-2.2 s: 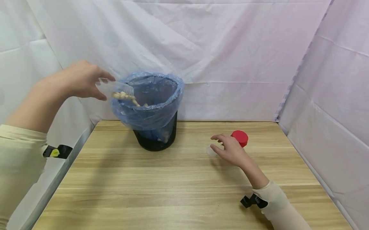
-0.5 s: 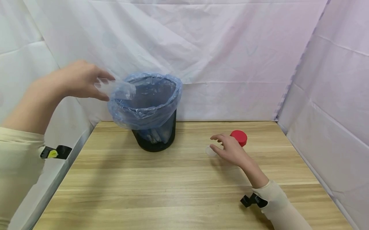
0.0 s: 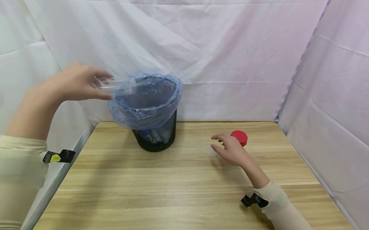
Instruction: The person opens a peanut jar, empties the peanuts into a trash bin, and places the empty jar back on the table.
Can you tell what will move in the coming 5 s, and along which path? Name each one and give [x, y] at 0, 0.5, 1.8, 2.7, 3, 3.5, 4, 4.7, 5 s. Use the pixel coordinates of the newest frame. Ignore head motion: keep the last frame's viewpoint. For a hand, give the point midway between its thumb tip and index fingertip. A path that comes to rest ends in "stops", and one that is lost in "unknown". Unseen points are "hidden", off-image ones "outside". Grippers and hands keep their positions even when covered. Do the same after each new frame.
clear plastic jar: [116, 86] [109, 87] [88, 121] [109, 143] [113, 147] stops
left hand: [111, 87] [107, 90] [90, 126] [112, 145] [115, 149] [115, 151] [115, 150] [113, 148] [102, 142]

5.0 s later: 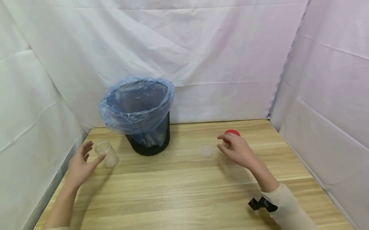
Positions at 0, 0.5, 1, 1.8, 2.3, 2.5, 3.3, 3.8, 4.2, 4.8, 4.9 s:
left hand: [95, 148] [115, 151] [156, 148] [176, 142] [178, 144] [178, 144] [178, 147] stops
right hand: [217, 143] [222, 142] [224, 141] [225, 139] [228, 136] [227, 135] stops

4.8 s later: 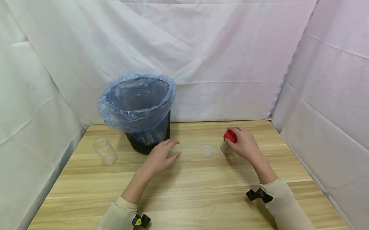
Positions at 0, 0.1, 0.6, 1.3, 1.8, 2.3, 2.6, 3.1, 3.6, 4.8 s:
clear plastic jar with peanuts: [227, 145] [226, 144] [224, 142] [212, 139] [202, 139] [196, 140] [196, 140] [195, 141] [197, 142] [199, 143]
red jar lid: [231, 136] [231, 135] [230, 134] [222, 133] [214, 132] [209, 133] [209, 133] [208, 134] [210, 135] [210, 135]
left hand: [180, 149] [180, 149] [180, 148] [186, 145] [196, 141] [199, 141] [199, 141] [199, 142] [201, 142] [203, 144]
right hand: [228, 134] [228, 134] [226, 133] [220, 130] [211, 128] [207, 129] stops

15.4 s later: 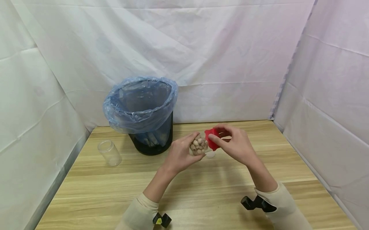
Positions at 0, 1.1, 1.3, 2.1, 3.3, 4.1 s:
clear plastic jar with peanuts: [199, 143] [198, 143] [199, 143] [199, 143] [200, 141] [189, 137]
red jar lid: [213, 139] [212, 139] [212, 139] [213, 139] [219, 134] [227, 136]
left hand: [203, 145] [202, 145] [203, 145] [203, 145] [200, 144] [190, 139]
right hand: [211, 134] [210, 135] [211, 133] [212, 132] [218, 130] [225, 134]

